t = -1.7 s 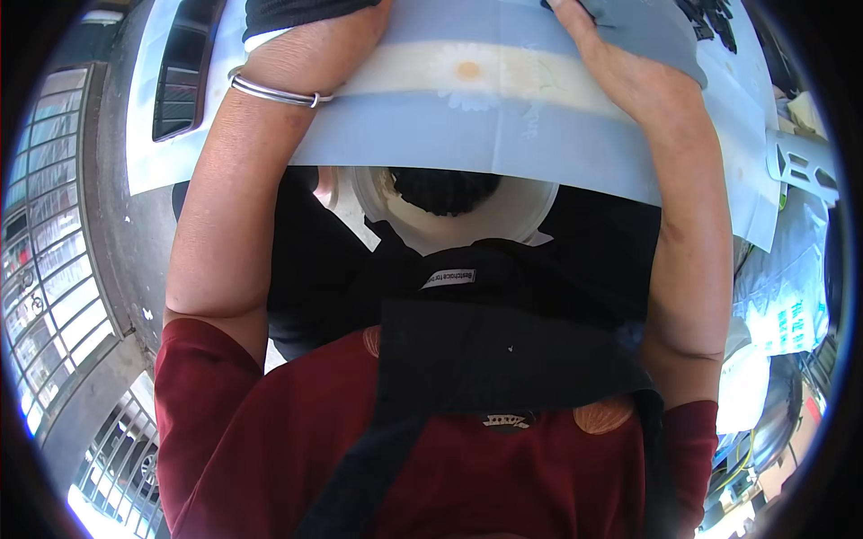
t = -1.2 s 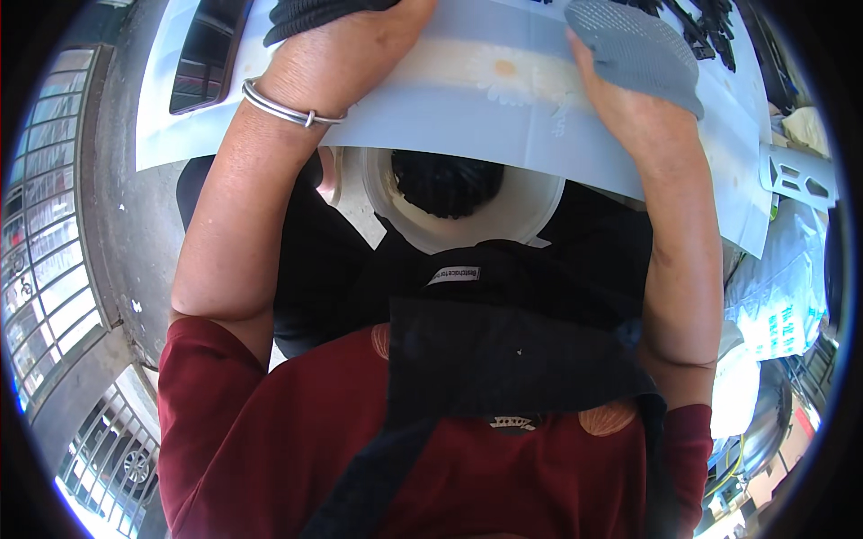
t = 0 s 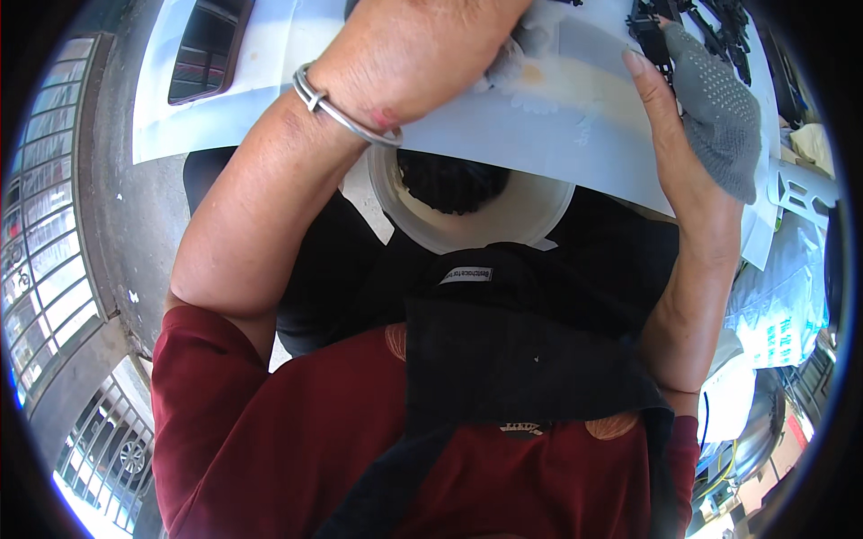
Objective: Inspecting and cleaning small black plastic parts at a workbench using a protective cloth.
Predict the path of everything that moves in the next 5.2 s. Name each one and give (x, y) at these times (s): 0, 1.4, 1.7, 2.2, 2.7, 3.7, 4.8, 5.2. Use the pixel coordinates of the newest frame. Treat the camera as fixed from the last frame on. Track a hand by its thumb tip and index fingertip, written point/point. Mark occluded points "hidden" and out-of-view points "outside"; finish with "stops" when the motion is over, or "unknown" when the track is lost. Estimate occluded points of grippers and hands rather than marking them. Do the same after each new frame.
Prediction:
long black plastic clip: (650, 43) (586, 27) (643, 64) (640, 72) (654, 125) (593, 127) hidden hidden
left hand: outside/(581, 2) outside/(543, 25) (603, 20)/(567, 67) outside/(572, 51) (633, 48)/(598, 85) (609, 89)/(597, 103) outside outside
right hand: (633, 69)/(659, 45) (607, 57)/(621, 28) (641, 92)/(653, 45) (628, 99)/(643, 55) (642, 148)/(655, 100) (580, 152)/(584, 127) (542, 214)/(532, 189) (463, 86)/(453, 69)

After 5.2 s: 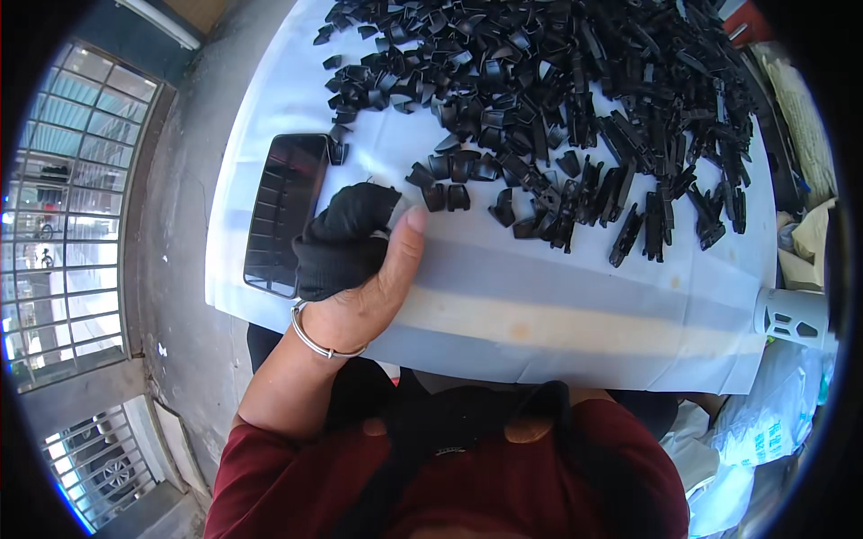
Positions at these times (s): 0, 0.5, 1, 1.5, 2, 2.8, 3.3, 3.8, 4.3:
long black plastic clip: (626, 236) (626, 236) (626, 236) (580, 226) (565, 260) (566, 284) (557, 296) (543, 316) (535, 311)
left hand: (425, 223)/(413, 221) (509, 206)/(526, 176) (520, 174)/(522, 142) (515, 175)/(506, 154) (555, 246)/(545, 225) (534, 237)/(527, 246) (535, 261)/(524, 276) (531, 285)/(506, 297) (529, 276)/(506, 294)
right hand: (486, 260)/(479, 240) (461, 367)/(451, 350) (657, 212)/(665, 197) (571, 231)/(588, 194) (542, 282)/(552, 249) (572, 304)/(577, 277) (567, 322)/(577, 296) (547, 330)/(549, 320) (543, 328)/(544, 328)

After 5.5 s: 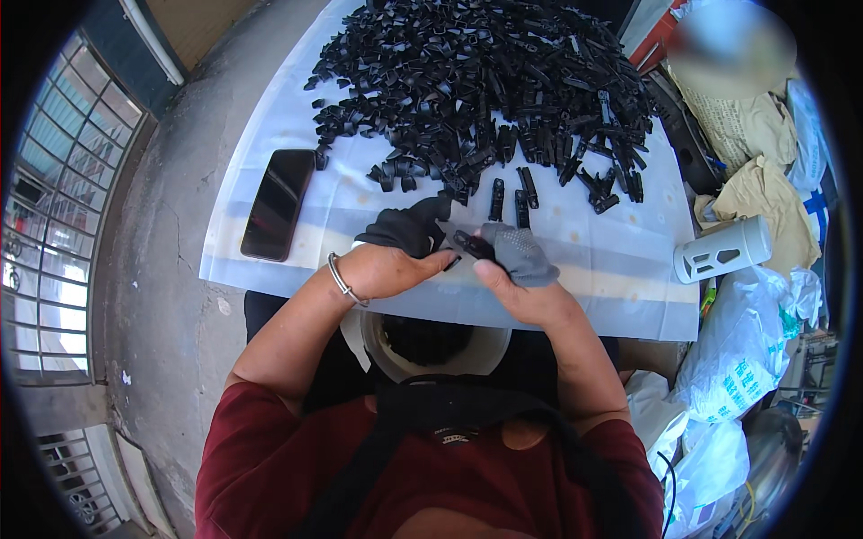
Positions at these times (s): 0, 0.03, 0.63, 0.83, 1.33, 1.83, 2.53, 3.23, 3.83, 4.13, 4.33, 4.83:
long black plastic clip: (473, 245) (470, 256) (480, 244) (471, 249) (458, 270) hidden hidden hidden hidden hidden hidden hidden
long black plastic clip: (496, 199) (496, 199) (496, 199) (496, 199) (496, 199) (485, 217) (467, 245) (441, 278) hidden hidden hidden hidden
long black plastic clip: hidden hidden (464, 201) (464, 201) (464, 201) (464, 201) (464, 201) (464, 201) (469, 224) (477, 239) (479, 250) (474, 248)
left hand: (447, 249)/(444, 210) (446, 256)/(447, 214) (445, 211)/(445, 243) (451, 216)/(444, 244) (457, 247)/(436, 261) (440, 214)/(434, 203) (458, 228)/(460, 241) (446, 230)/(428, 241) (422, 204)/(423, 191) (456, 224)/(454, 229) (472, 236)/(469, 244) (452, 217)/(449, 245)
right hand: (479, 259)/(481, 230) (470, 269)/(473, 237) (485, 262)/(489, 241) (483, 269)/(486, 257) (457, 290)/(459, 274) (491, 235)/(490, 213) (465, 267)/(469, 245) (451, 299)/(454, 278) (482, 243)/(484, 235) (477, 256)/(477, 242) (470, 264)/(474, 245) (481, 266)/(484, 263)

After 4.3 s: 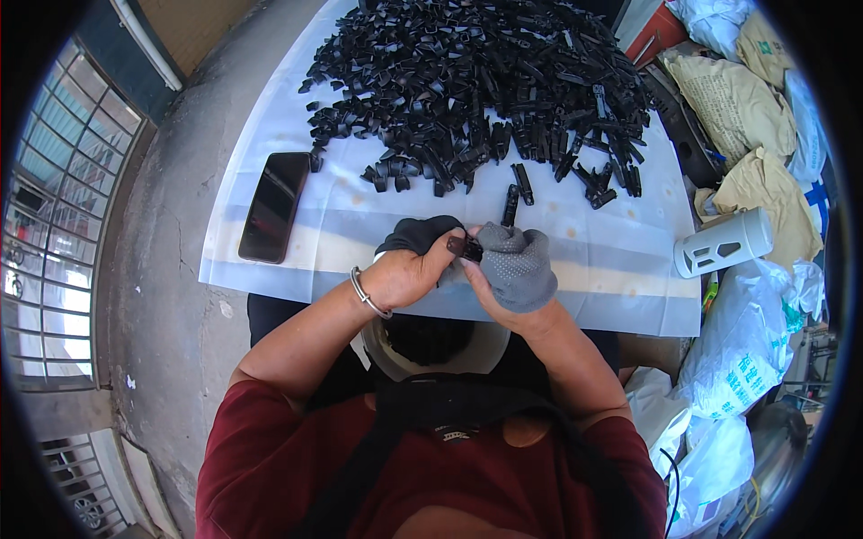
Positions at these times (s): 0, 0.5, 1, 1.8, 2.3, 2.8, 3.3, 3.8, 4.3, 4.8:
long black plastic clip: (510, 205) (510, 205) (510, 205) (477, 235) (458, 253) (470, 243) (457, 262) hidden hidden hidden
long black plastic clip: hidden hidden hidden hidden (473, 181) (473, 181) (473, 181) (473, 181) (492, 208) (454, 242)
left hand: (464, 234)/(463, 243) (443, 216)/(442, 244) (444, 218)/(444, 250) (439, 193)/(432, 178) (455, 248)/(446, 219) (446, 212)/(439, 241) (456, 242)/(445, 258) (398, 192)/(400, 175) (441, 232)/(436, 210) (450, 226)/(458, 241)
right hand: (463, 262)/(467, 243) (474, 264)/(477, 261) (475, 272)/(484, 268) (491, 225)/(500, 207) (468, 267)/(465, 243) (479, 259)/(485, 246) (453, 280)/(459, 271) (473, 210)/(484, 190) (493, 235)/(498, 219) (454, 262)/(457, 241)

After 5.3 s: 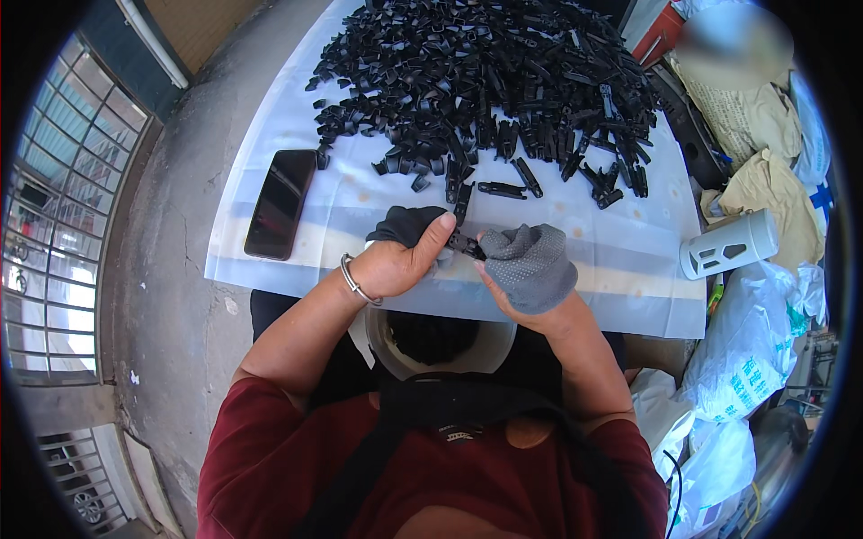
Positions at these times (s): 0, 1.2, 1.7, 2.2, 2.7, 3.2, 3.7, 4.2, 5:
long black plastic clip: (462, 202) (477, 242) (467, 245) hidden hidden hidden hidden hidden hidden
left hand: (454, 218)/(443, 242) (470, 234)/(467, 219) (455, 218)/(447, 243) (398, 162)/(383, 153) (406, 196)/(415, 179) (400, 190)/(400, 175) (396, 187)/(403, 173) (463, 244)/(473, 224) (466, 214)/(471, 240)
right hand: (483, 264)/(485, 246) (467, 260)/(470, 240) (481, 262)/(482, 245) (466, 244)/(463, 227) (496, 219)/(499, 206) (617, 154)/(623, 153) (539, 162)/(537, 148) (486, 245)/(490, 217) (485, 262)/(494, 226)

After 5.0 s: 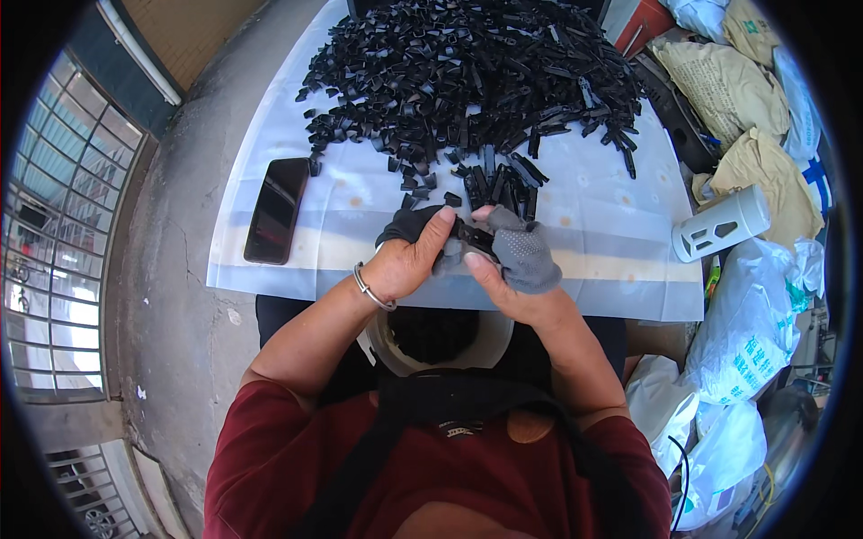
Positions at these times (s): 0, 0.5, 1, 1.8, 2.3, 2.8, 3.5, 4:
long black plastic clip: (473, 239) (464, 254) hidden hidden hidden hidden hidden hidden
long black plastic clip: hidden hidden hidden (482, 235) (467, 239) (457, 257) hidden hidden
left hand: (451, 209)/(459, 235) (459, 233)/(449, 252) (414, 205)/(410, 193) (461, 250)/(465, 236) (443, 209)/(438, 238) (455, 233)/(443, 251) (448, 222)/(446, 208) (459, 245)/(449, 221)
right hand: (473, 254)/(479, 219) (469, 274)/(467, 261) (469, 218)/(475, 200) (470, 247)/(479, 220) (480, 255)/(481, 241) (462, 270)/(459, 264) (545, 216)/(534, 194) (496, 252)/(499, 230)

